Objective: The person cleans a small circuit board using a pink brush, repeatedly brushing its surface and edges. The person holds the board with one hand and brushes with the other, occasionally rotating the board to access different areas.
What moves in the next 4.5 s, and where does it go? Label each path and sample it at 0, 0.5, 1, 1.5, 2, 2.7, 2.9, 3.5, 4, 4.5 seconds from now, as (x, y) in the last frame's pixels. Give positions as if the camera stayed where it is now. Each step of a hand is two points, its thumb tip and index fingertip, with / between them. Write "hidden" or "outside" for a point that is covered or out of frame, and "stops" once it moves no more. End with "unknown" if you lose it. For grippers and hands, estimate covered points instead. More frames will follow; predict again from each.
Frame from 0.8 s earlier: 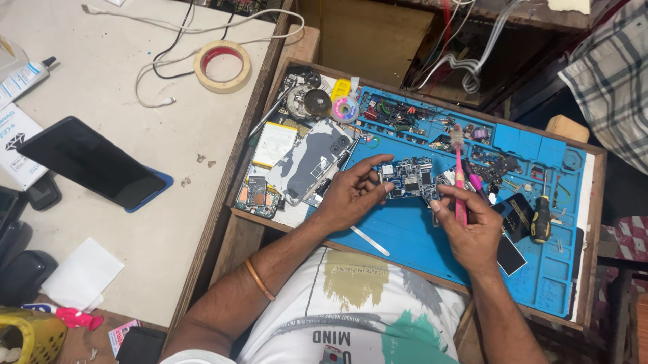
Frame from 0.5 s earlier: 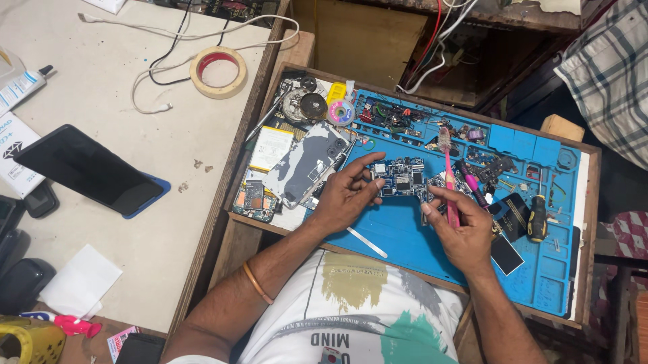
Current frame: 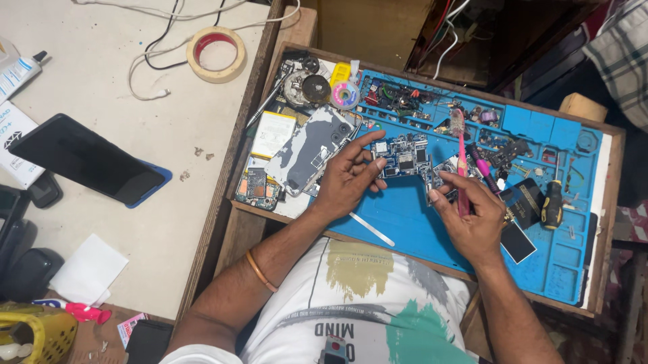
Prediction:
small blue circuit board: (402, 157) (402, 155) (402, 156) (411, 162) (411, 165) (410, 166) (410, 165) (405, 169) (405, 169) (412, 168)
pink toothbrush: (462, 161) (453, 162) (451, 164) (445, 164) (444, 163) (443, 163) (444, 162) (442, 164) (442, 166) (457, 157)
left hand: (382, 165)/(383, 133) (382, 165)/(382, 133) (386, 172)/(381, 132) (379, 162)/(390, 138) (380, 163)/(391, 140) (376, 158)/(389, 141) (376, 160)/(387, 143) (374, 162)/(376, 160) (373, 161)/(378, 159) (376, 164)/(384, 162)
right hand: (433, 195)/(443, 173) (425, 195)/(438, 180) (424, 197)/(434, 183) (435, 194)/(434, 192) (434, 193)/(434, 194) (433, 194)/(434, 193) (433, 194)/(434, 194) (429, 198)/(431, 196) (428, 198)/(429, 197) (443, 188)/(443, 188)

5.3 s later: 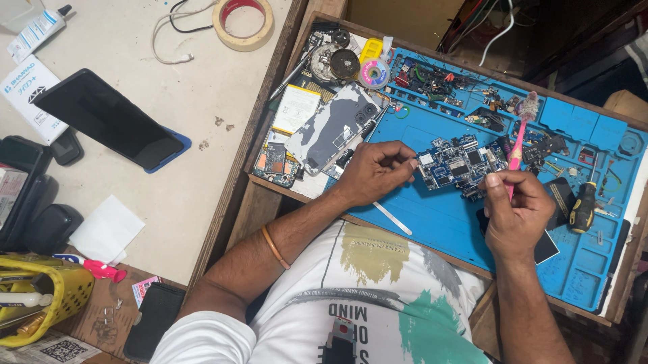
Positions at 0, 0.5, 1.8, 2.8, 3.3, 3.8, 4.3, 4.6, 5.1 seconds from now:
small blue circuit board: (453, 164) (453, 164) (427, 158) (433, 142) (436, 145) (437, 150) (442, 163) (431, 167) (422, 170)
pink toothbrush: (517, 149) (518, 149) hidden (467, 140) (470, 140) (480, 139) (490, 135) (471, 138) (453, 147)
left hand: (414, 165)/(414, 166) (415, 166)/(415, 166) (404, 141)/(409, 142) (390, 129)/(407, 125) (400, 139)/(412, 137) (402, 145)/(413, 144) (413, 161)/(422, 156) (415, 155)/(415, 144) (144, 49)/(79, 2)
right hand: (492, 178)/(493, 179) (492, 178)/(494, 178) (450, 358)/(443, 344) (459, 165)/(453, 169) (462, 164)/(457, 169) (469, 162)/(464, 161) (473, 160)/(472, 162) (461, 161)/(458, 165) (436, 179)/(454, 161)

